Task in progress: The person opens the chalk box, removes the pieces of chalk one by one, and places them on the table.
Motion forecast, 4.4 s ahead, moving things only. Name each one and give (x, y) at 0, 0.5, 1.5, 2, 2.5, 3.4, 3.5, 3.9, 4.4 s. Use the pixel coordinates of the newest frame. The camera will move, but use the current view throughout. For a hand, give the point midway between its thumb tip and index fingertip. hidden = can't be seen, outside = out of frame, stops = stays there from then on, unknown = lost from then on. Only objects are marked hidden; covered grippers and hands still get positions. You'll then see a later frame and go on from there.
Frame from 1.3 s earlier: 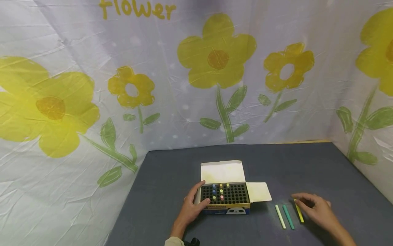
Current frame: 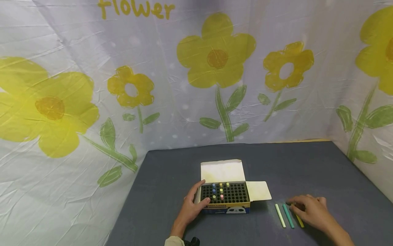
right hand: (283, 206) (281, 197) (255, 186) (248, 183) (232, 185) (224, 185) stops

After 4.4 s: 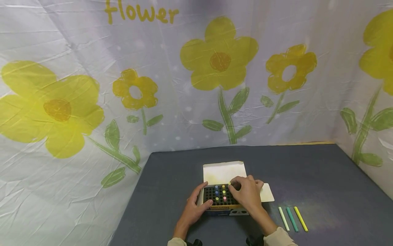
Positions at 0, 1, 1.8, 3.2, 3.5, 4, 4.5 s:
pale yellow chalk stick: (230, 184) (231, 181) (245, 188) (298, 208) (306, 215) (309, 221) (308, 217)
right hand: (226, 184) (229, 176) (243, 178) (289, 195) (295, 203) (293, 207) (288, 192)

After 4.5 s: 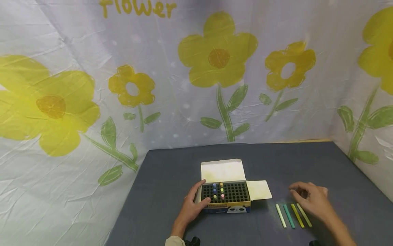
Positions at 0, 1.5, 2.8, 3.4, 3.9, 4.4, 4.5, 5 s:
pink chalk stick: (223, 196) (223, 197) (222, 196) (222, 192) (228, 190) (244, 189) (247, 189) (267, 191)
right hand: (285, 189) (219, 194) (216, 196) (216, 188) (223, 180) (239, 178) (242, 178) (261, 180)

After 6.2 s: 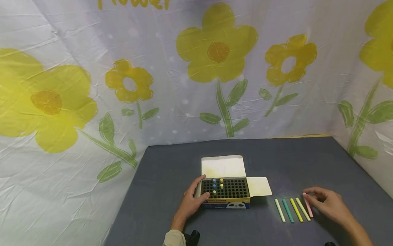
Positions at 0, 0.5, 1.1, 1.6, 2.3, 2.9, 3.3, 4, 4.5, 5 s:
right hand: (298, 194) (296, 197) (296, 194) (272, 181) (242, 177) (221, 184) (218, 185) (217, 186) (217, 185) (216, 183)

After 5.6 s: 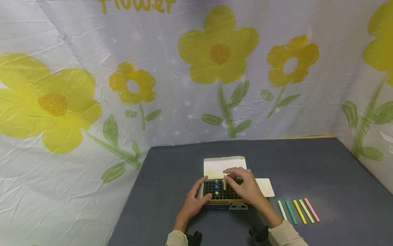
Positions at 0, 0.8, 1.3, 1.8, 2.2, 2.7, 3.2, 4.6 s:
pale yellow chalk stick: (225, 182) (247, 183) (267, 187) (293, 194) (312, 202) (317, 208) (319, 211) (318, 208)
right hand: (221, 176) (243, 174) (262, 176) (287, 183) (302, 191) (304, 196) (305, 198) (252, 175)

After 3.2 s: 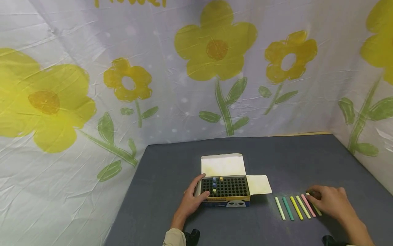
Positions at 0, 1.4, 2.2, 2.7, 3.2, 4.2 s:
right hand: (302, 194) (250, 172) (226, 177) (219, 180) stops

